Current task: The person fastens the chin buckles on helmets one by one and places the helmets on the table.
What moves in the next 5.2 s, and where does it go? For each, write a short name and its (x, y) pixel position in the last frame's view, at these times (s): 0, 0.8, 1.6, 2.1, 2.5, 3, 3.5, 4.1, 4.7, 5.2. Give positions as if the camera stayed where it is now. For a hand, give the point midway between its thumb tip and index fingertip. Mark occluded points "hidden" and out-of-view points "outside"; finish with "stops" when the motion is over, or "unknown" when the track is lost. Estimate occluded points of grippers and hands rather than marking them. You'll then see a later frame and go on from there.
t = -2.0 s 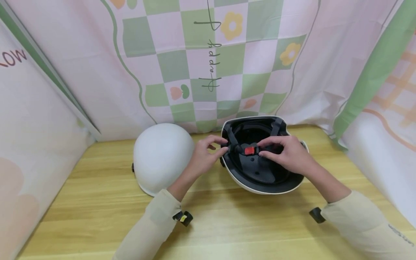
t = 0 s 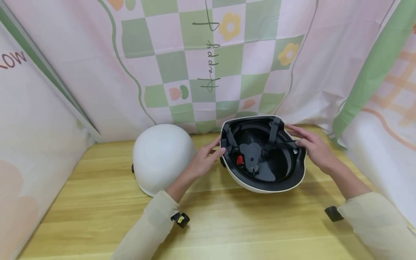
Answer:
white helmet with black lining: (263, 154) (266, 150) (266, 144) (267, 142) (266, 142) (265, 140) (265, 140) (269, 145) stops
left hand: (232, 141) (234, 143) (233, 146) (237, 150) (236, 150) (236, 154) (238, 156) (247, 164) (255, 142) (279, 126)
right hand: (299, 133) (309, 134) (312, 129) (312, 127) (310, 127) (308, 122) (304, 121) (298, 123) (300, 124) (303, 126)

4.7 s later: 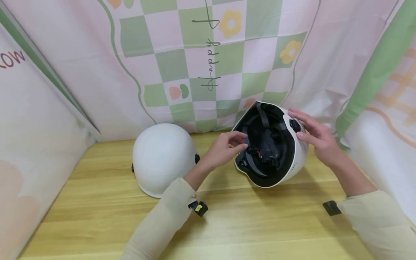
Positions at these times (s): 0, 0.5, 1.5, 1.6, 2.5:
left hand: (256, 142) (280, 126) (296, 120) (296, 120) (280, 114)

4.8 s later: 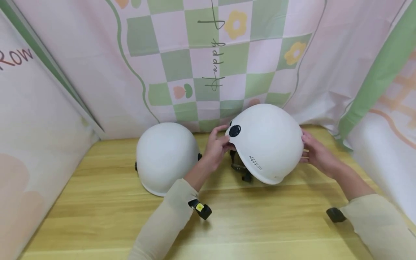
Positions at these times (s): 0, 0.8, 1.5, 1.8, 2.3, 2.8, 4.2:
white helmet with black lining: (266, 143) (266, 145) (264, 146) (261, 147) (259, 147) (257, 149) hidden
left hand: (238, 131) (241, 136) (241, 137) (245, 141) (244, 143) (243, 144) unknown
right hand: (306, 131) (306, 132) (305, 133) (302, 138) (300, 141) (298, 142) unknown

